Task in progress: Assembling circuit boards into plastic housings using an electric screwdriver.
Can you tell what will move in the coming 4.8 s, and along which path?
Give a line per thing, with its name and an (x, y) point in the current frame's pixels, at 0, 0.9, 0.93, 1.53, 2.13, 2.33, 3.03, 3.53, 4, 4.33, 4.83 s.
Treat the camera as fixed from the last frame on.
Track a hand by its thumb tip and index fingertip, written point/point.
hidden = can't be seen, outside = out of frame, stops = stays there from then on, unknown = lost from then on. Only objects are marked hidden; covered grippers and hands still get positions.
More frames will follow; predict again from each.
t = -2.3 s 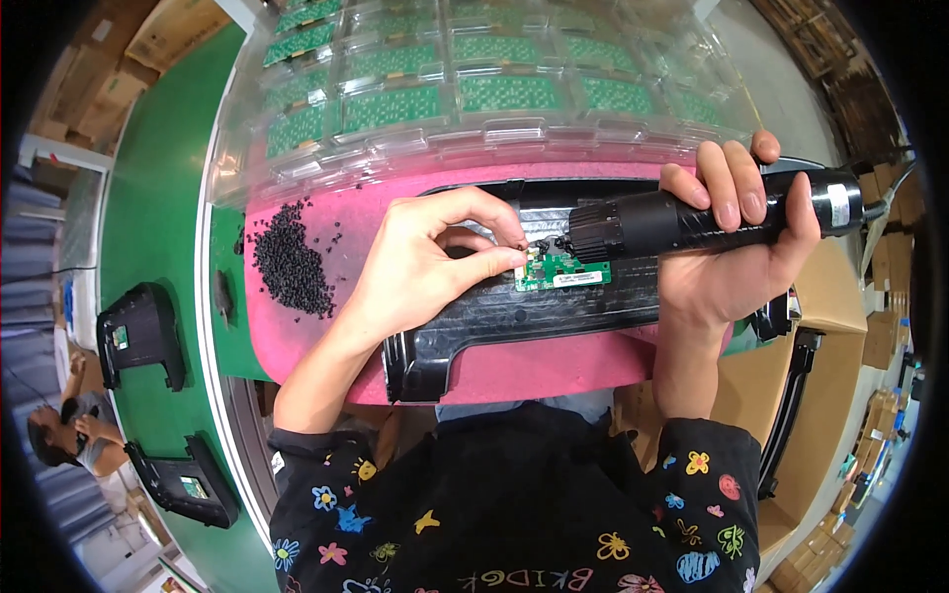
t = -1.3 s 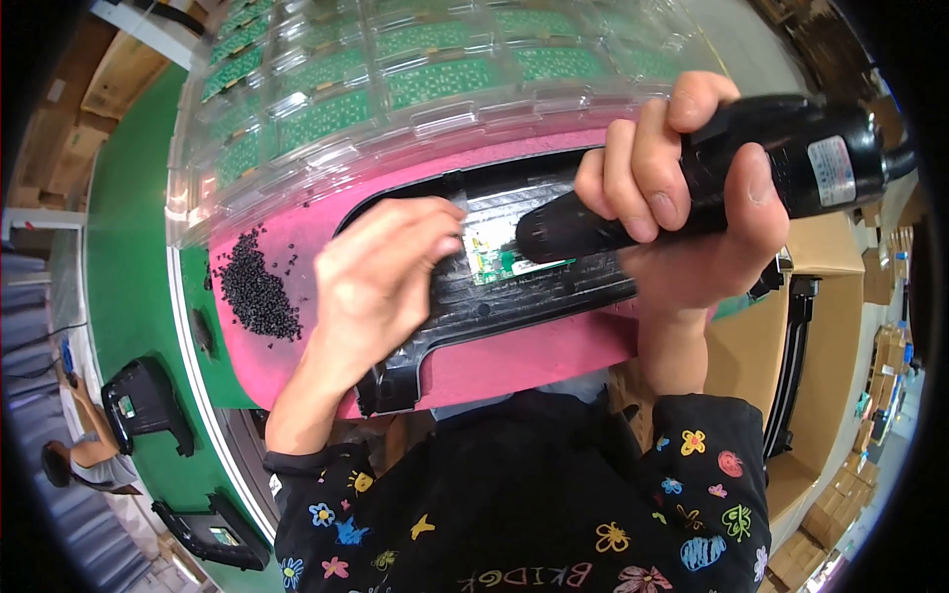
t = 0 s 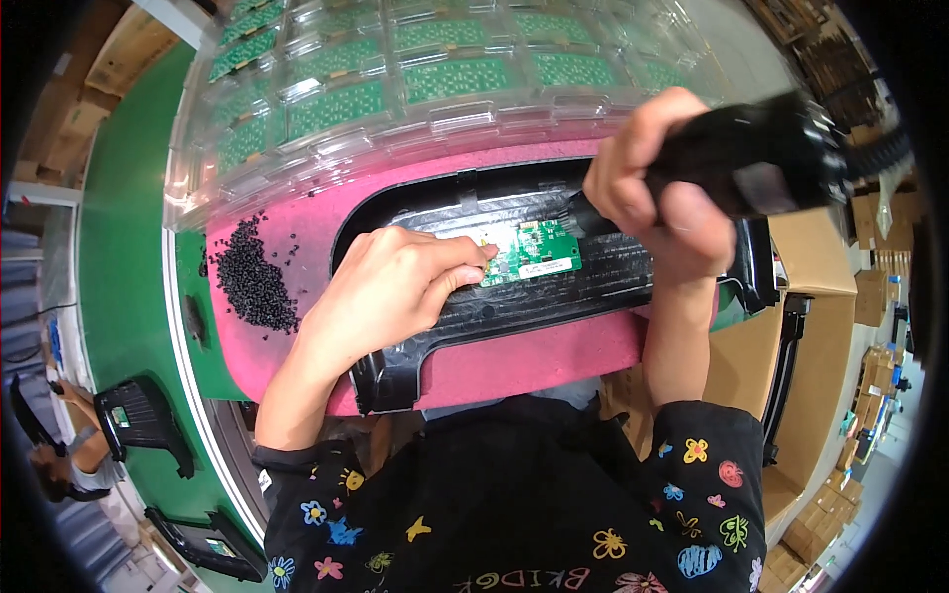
black electric screwdriver: (712, 166) (680, 216) (682, 215) (651, 198) (622, 166) (607, 138) (663, 228) (663, 222) (534, 250) (298, 194) (360, 143)
left hand: (469, 275)/(483, 255) (453, 229)/(455, 221) (445, 219)/(446, 212) (431, 207)/(418, 218) (431, 238)/(429, 231) (434, 240)/(435, 232) (469, 260)/(462, 250) (459, 244)/(461, 233) (442, 249)/(444, 229) (387, 246)/(395, 222) (408, 232)/(403, 221)
right hand: (692, 195)/(644, 140) (769, 246)/(682, 157) (754, 237)/(664, 150) (605, 226)/(555, 163) (503, 193)/(495, 149) (457, 196)/(462, 158) (778, 263)/(680, 177) (629, 257)/(567, 188) (452, 328)/(468, 248) (368, 329)/(379, 241) (634, 151)/(575, 167)

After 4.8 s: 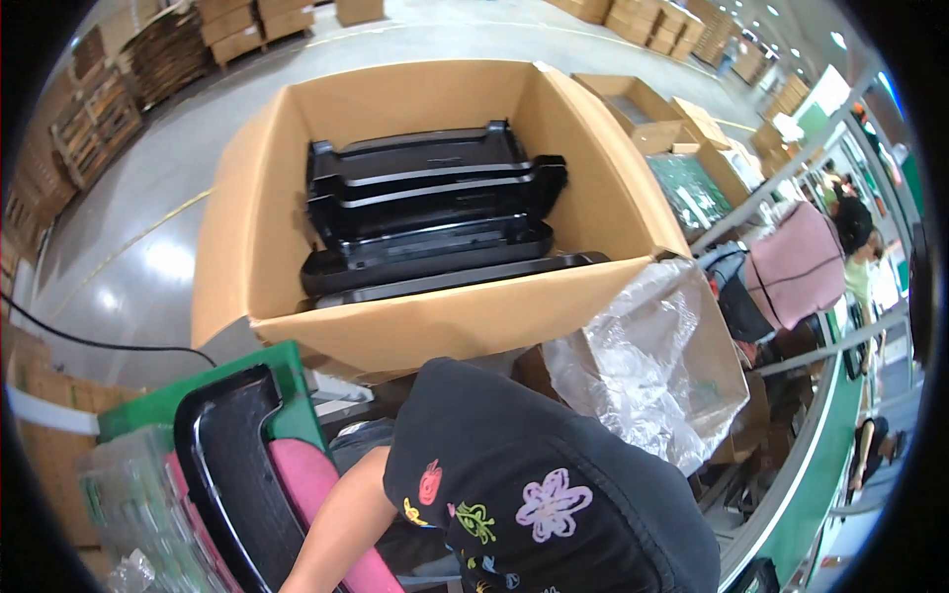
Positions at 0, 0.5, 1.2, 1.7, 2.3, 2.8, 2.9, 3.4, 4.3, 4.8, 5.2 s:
black electric screwdriver: outside outside (206, 547) (196, 540) (158, 545) (161, 535) stops
black plastic housing: (245, 511) (245, 511) (245, 511) outside (315, 576) hidden hidden hidden hidden hidden hidden
black plastic housing: (433, 196) (433, 196) (433, 196) (433, 196) (433, 196) (433, 196) (433, 196) (442, 190) (332, 30) (322, 566) (316, 584)

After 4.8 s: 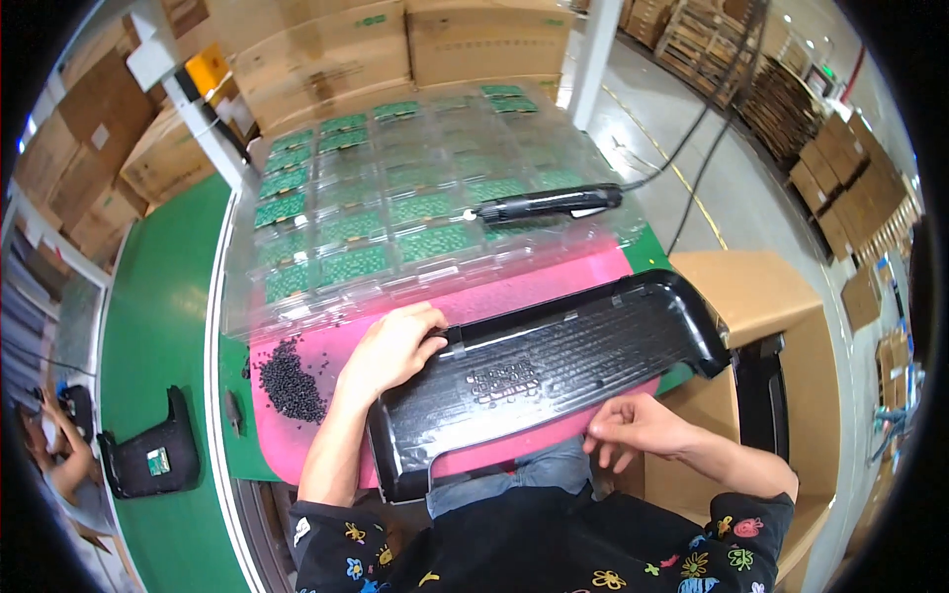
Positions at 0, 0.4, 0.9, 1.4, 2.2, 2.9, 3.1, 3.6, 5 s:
black electric screwdriver: (549, 203) (549, 203) (549, 203) (549, 203) (549, 203) (549, 203) (549, 203) (549, 203) (516, 263)
black plastic housing: (541, 374) (517, 361) (507, 364) stops
green circuit board: (512, 105) (512, 105) (506, 105) (452, 235) (449, 319) (489, 360) (488, 359) (487, 360) (462, 352)
left hand: (447, 344)/(441, 328) (437, 326)/(428, 320) (424, 332)/(422, 320) (423, 328)/(405, 266) (457, 355)/(422, 270) (456, 391)/(454, 344) (456, 391)/(452, 345) (460, 391)/(455, 343) (310, 336)/(309, 332)
right hand: (597, 419)/(593, 424) (530, 125)/(525, 111) (494, 121)/(504, 108) (475, 185)/(461, 192) (512, 353)/(508, 292) (539, 371)/(526, 332) (537, 372)/(523, 333) (539, 371)/(524, 330) (514, 231)/(492, 210)

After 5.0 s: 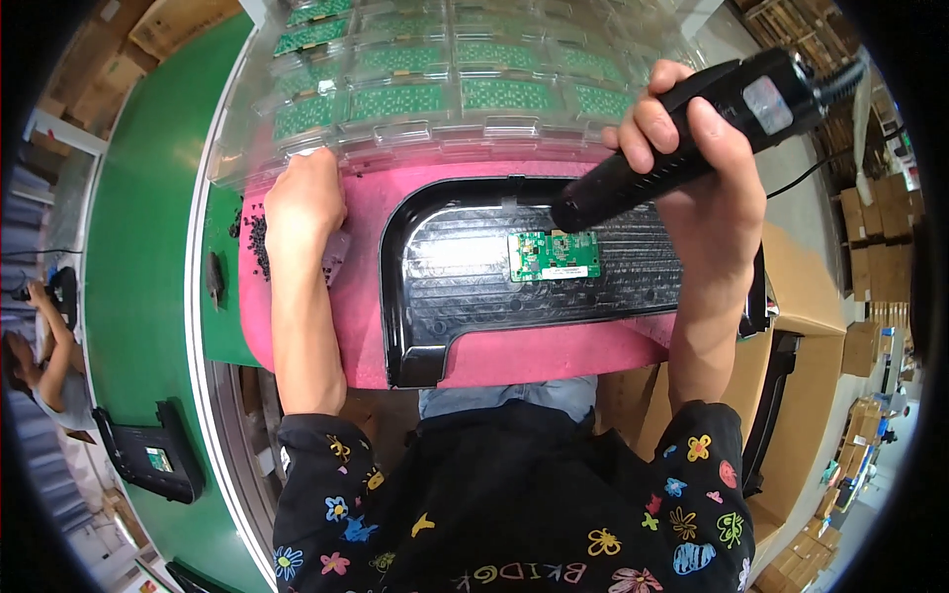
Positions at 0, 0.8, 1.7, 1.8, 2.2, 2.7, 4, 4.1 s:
black electric screwdriver: (682, 141) (706, 190) (683, 196) (685, 196) (710, 177) (688, 147) (685, 200) (673, 192)
left hand: (323, 193)/(322, 187) (502, 216)/(510, 194) (527, 240)/(543, 216) (524, 232)/(534, 216) (510, 181)/(519, 177) (507, 248)/(508, 242) (523, 235)/(524, 227) (507, 226)/(505, 218)
right hand: (700, 97)/(655, 65) (815, 210)/(770, 151) (788, 249)/(731, 180) (789, 250)/(730, 180) (791, 199)/(725, 156) (700, 160)/(662, 144) (788, 245)/(731, 186) (758, 239)/(697, 173)

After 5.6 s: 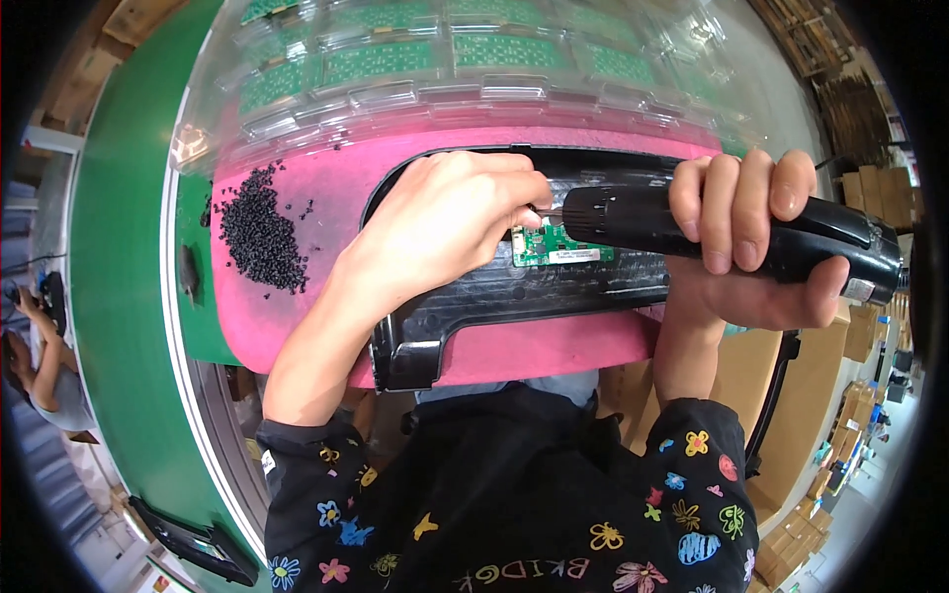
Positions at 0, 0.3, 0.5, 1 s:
black electric screwdriver: (730, 230) (714, 231) (692, 245) (665, 259)
left hand: (529, 217)/(526, 200) (528, 179)/(514, 169) (524, 165)/(492, 175) (512, 202)/(507, 190)
right hand: (845, 290)/(789, 203) (766, 267)/(677, 190) (717, 304)/(649, 207) (628, 330)/(588, 221)

